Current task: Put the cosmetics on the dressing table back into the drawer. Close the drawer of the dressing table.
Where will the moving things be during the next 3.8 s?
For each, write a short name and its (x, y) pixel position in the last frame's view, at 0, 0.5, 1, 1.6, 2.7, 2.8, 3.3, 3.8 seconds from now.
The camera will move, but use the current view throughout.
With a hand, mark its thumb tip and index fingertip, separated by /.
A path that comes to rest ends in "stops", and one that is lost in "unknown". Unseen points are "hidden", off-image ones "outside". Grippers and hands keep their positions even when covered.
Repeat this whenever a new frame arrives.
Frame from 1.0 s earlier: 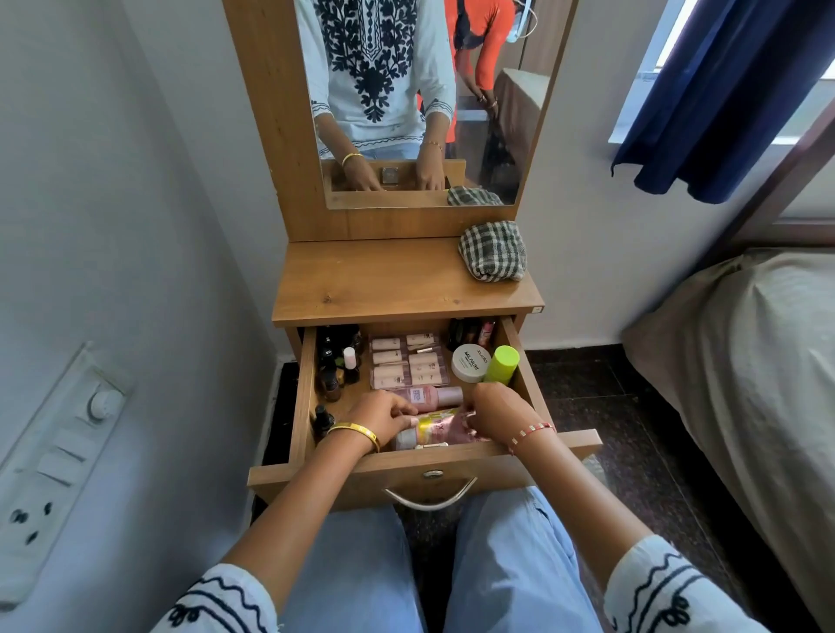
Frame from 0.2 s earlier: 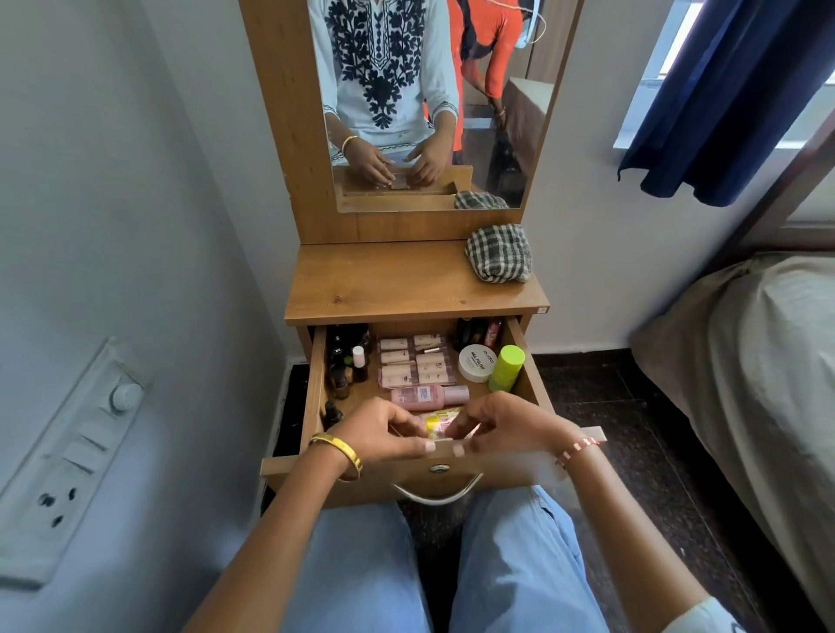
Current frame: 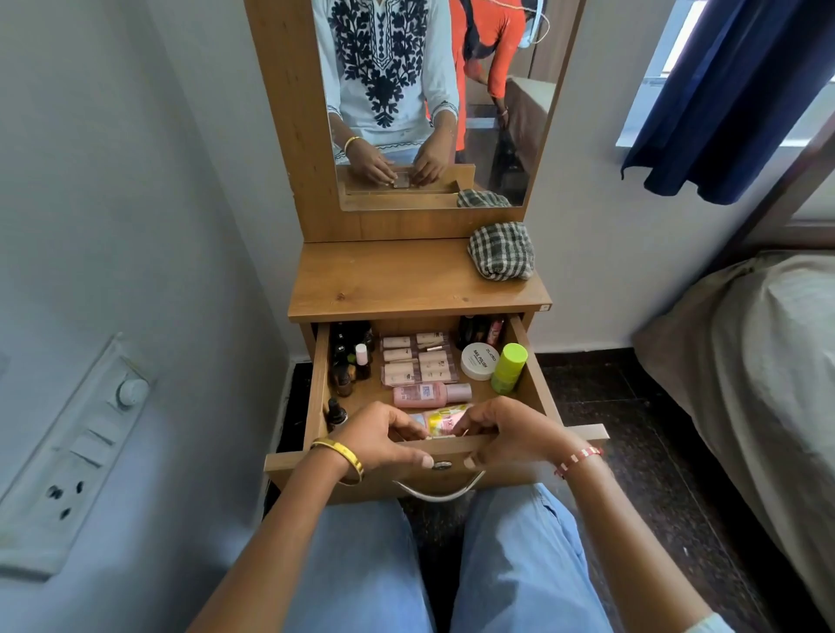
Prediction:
wooden drawer with metal handle: (436, 459) (433, 434) (430, 406) (429, 392) (422, 340) stops
left hand: (435, 463)/(431, 434) (430, 432)/(431, 412) (388, 412)/(401, 404) (388, 390)/(384, 403) (392, 338)/(378, 346) (392, 339)/(382, 343) (386, 335)/(387, 319) (406, 331)/(404, 291)
right hand: (467, 464)/(452, 440) (460, 435)/(444, 412) (457, 400)/(481, 409) (460, 378)/(469, 397) (454, 321)/(452, 339) (453, 320)/(453, 339) (458, 328)/(472, 341) (452, 334)/(457, 296)

